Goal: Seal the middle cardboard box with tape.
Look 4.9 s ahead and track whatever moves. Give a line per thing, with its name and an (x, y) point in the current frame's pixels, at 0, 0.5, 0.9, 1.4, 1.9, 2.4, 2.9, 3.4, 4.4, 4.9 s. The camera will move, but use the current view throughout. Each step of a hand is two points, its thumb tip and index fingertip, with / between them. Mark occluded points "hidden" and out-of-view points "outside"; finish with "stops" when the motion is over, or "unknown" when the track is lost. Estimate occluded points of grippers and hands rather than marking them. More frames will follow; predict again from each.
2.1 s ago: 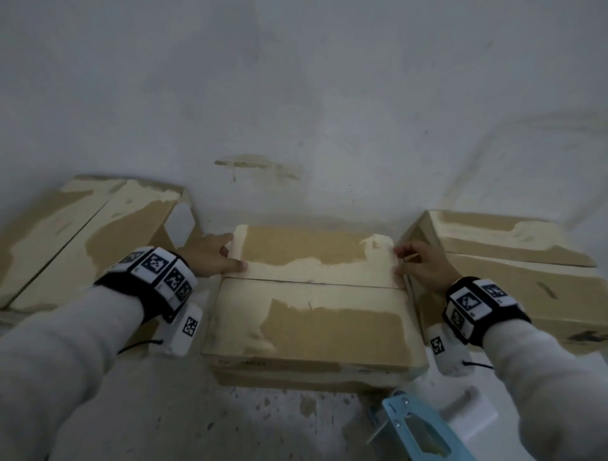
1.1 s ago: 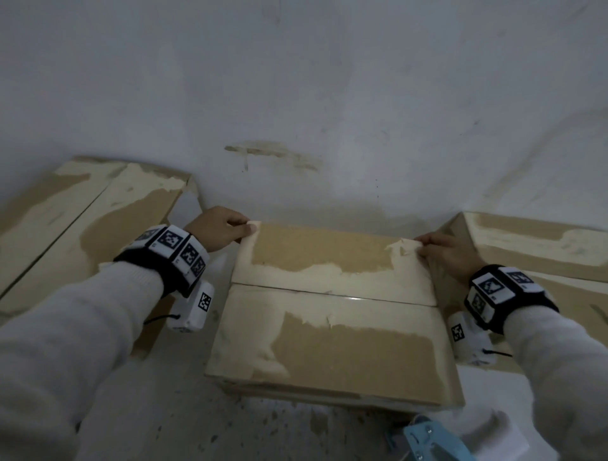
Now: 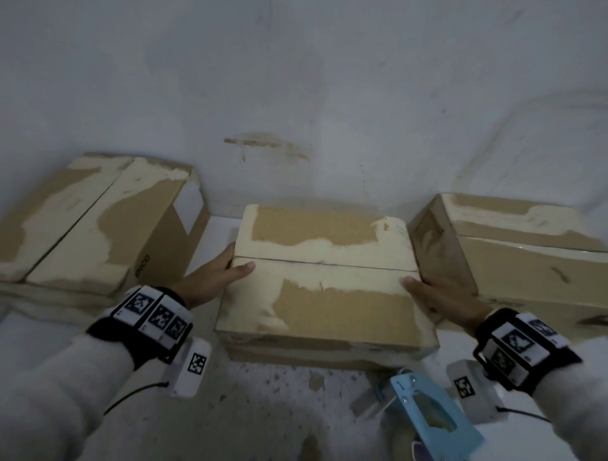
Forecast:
cardboard box with torn patches: (326, 285) (322, 265) (323, 260) stops
left hand: (258, 258)/(256, 238) (262, 243)/(260, 228) (254, 246)/(237, 231) (248, 277)/(236, 254) (226, 288)/(225, 276) (216, 284)/(210, 295) (221, 275)/(229, 275) (237, 269)/(225, 260) (236, 265)/(226, 243) (249, 236)/(241, 220)
right hand: (402, 277)/(395, 279) (399, 261)/(393, 267) (404, 264)/(405, 261) (397, 298)/(399, 276) (408, 312)/(407, 296) (413, 312)/(419, 317) (420, 294)/(416, 318) (419, 286)/(420, 284) (416, 287)/(414, 280) (401, 270)/(407, 257)

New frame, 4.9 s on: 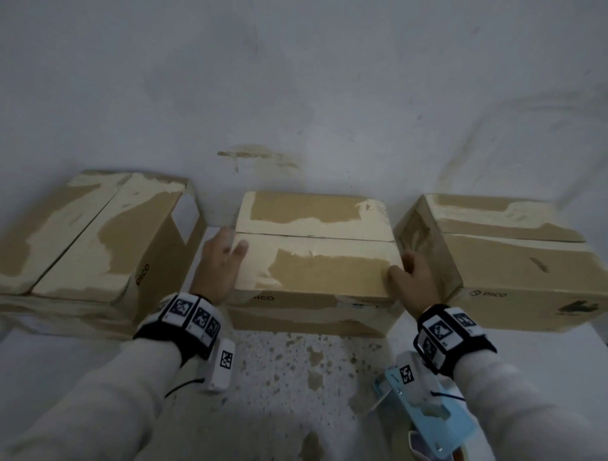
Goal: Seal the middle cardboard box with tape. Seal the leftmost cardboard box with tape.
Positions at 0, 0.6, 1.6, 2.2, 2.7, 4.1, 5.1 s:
cardboard box with torn patches: (314, 264) (314, 264) (316, 262) (355, 252) (356, 252) (364, 248) (364, 248)
cardboard box with white label: (100, 253) (100, 253) (100, 253) (100, 253) (100, 253) (125, 266) (188, 337)
blue tape dispenser with tape roll: (425, 414) (425, 414) (425, 414) (425, 414) (425, 414) (425, 414) (416, 406)
left hand: (244, 242)/(235, 228) (324, 261)/(301, 228) (290, 312)/(281, 240) (340, 289)/(329, 227) (335, 287)/(324, 230) (132, 327)/(131, 272) (306, 407)/(271, 355)
right hand: (390, 267)/(395, 255) (291, 262)/(298, 231) (330, 311)/(341, 251) (383, 290)/(386, 237) (379, 287)/(385, 239) (177, 303)/(157, 275) (465, 414)/(441, 381)

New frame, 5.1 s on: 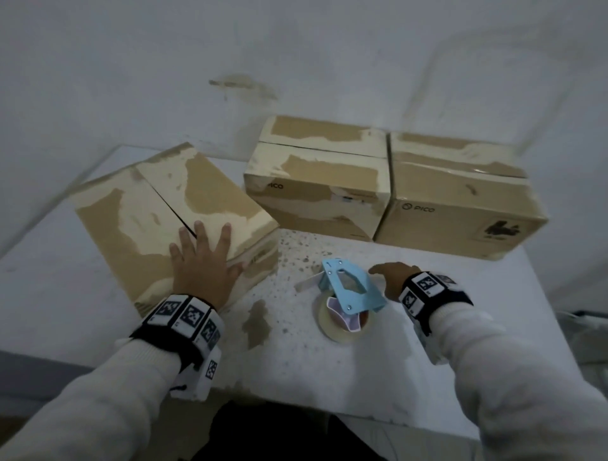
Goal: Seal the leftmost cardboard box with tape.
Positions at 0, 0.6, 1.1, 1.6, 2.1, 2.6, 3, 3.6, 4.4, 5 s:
cardboard box with white label: (176, 226) (176, 224) (184, 222) (200, 250) (200, 250) (200, 250) (200, 250) (200, 250) (200, 250) (166, 224)
blue tape dispenser with tape roll: (349, 298) (334, 291) (244, 147) (118, 98) (110, 90) (107, 112) (104, 129) (112, 132) (112, 143) (145, 165)
left hand: (245, 259)/(224, 222) (235, 250)/(213, 214) (191, 191)/(188, 190) (96, 108)/(128, 135) (116, 129)/(119, 130) (98, 136)/(92, 134) (109, 155)/(113, 155) (114, 160)/(123, 161) (115, 167)/(127, 162) (120, 179)/(103, 149)
right hand: (379, 297)/(370, 278) (368, 311)/(364, 287) (278, 180)/(265, 187) (162, 135)/(155, 153) (124, 153)/(137, 140) (124, 162)/(123, 156) (124, 170)/(116, 163) (125, 170)/(129, 168) (138, 187)/(142, 189) (155, 201)/(161, 211)

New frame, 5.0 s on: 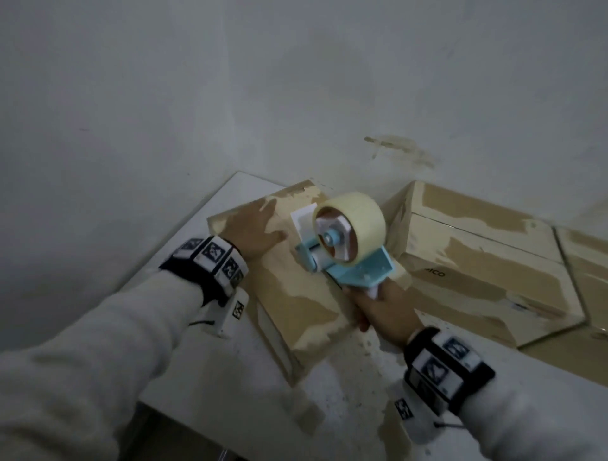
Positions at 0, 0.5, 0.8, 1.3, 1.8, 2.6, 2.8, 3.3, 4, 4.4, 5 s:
cardboard box with white label: (295, 276) (271, 239) (274, 241) (277, 245) (287, 247) (292, 240) (295, 245) (297, 242) (297, 257) (275, 272) (247, 258)
blue tape dispenser with tape roll: (348, 243) (316, 216) (368, 264) (366, 259) (400, 303) (382, 302) (383, 298) (415, 297) (403, 243) (341, 206) (299, 219)
left hand: (292, 238)/(274, 199) (322, 295)/(276, 238) (324, 294)/(283, 237) (322, 298)/(330, 255) (329, 289)/(333, 246) (333, 275)/(330, 244) (334, 279)/(327, 246) (349, 273)/(326, 241) (289, 310)/(312, 258) (248, 227)/(253, 232) (239, 235)/(243, 233)
right hand: (342, 281)/(345, 293) (323, 262)/(328, 265) (367, 315)/(371, 310) (364, 310)/(377, 311) (401, 364)/(406, 356) (378, 355)/(389, 359) (378, 353)/(388, 356) (406, 355)/(417, 359) (398, 302)/(411, 305) (341, 271)/(351, 270) (305, 283)/(316, 285)

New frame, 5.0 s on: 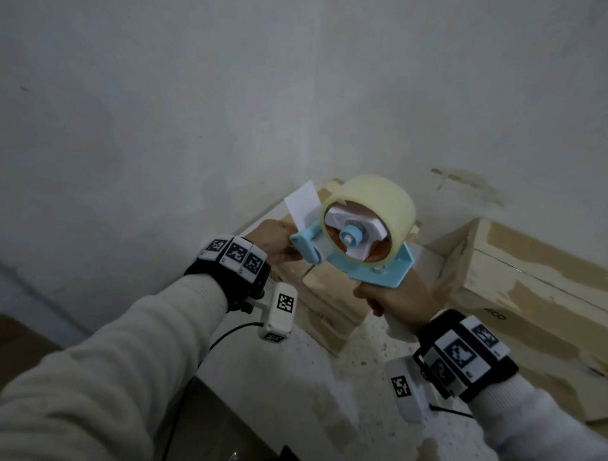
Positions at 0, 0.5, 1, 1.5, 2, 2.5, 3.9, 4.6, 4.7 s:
cardboard box with white label: (318, 276) (318, 276) (318, 276) (318, 276) (330, 256) (342, 271) (369, 281) stops
blue tape dispenser with tape roll: (363, 233) (359, 255) (345, 268) (344, 270) (338, 269) (408, 314) (412, 345) (413, 346) (430, 347)
left hand: (303, 240)/(308, 238) (251, 226)/(240, 216) (250, 233)/(240, 224) (253, 248)/(245, 259) (285, 262)/(275, 230) (312, 270)/(274, 228) (361, 323)/(342, 285) (365, 340)/(343, 314) (374, 335)/(346, 321)
right hand: (358, 293)/(370, 295) (357, 306)/(364, 314) (341, 309)/(343, 308) (342, 312)/(343, 298) (339, 310)/(344, 307) (427, 376)/(436, 378) (433, 404)/(433, 398) (428, 406)/(437, 402) (440, 412)/(447, 405)

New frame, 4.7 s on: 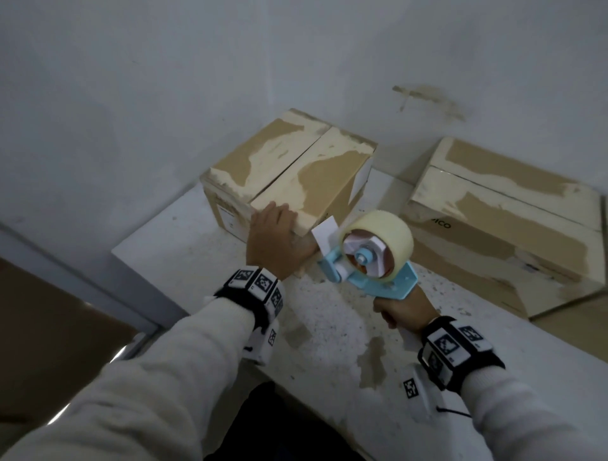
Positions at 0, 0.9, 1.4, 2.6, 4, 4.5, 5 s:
cardboard box with white label: (288, 185) (286, 194) (275, 191) (281, 202) stops
blue tape dispenser with tape roll: (371, 254) (389, 171) (415, 146) (400, 148) (382, 161) (375, 157) (377, 155)
left hand: (317, 246)/(295, 238) (268, 223)/(262, 193) (309, 221)/(336, 206) (360, 137)/(360, 141) (347, 135)/(337, 131) (344, 151)/(349, 140) (332, 164)/(341, 150)
right hand: (379, 309)/(383, 300) (380, 228)/(388, 227) (393, 206)/(399, 206) (368, 195)/(372, 192) (352, 185)/(364, 185) (348, 182)/(364, 179) (357, 201)/(362, 197)

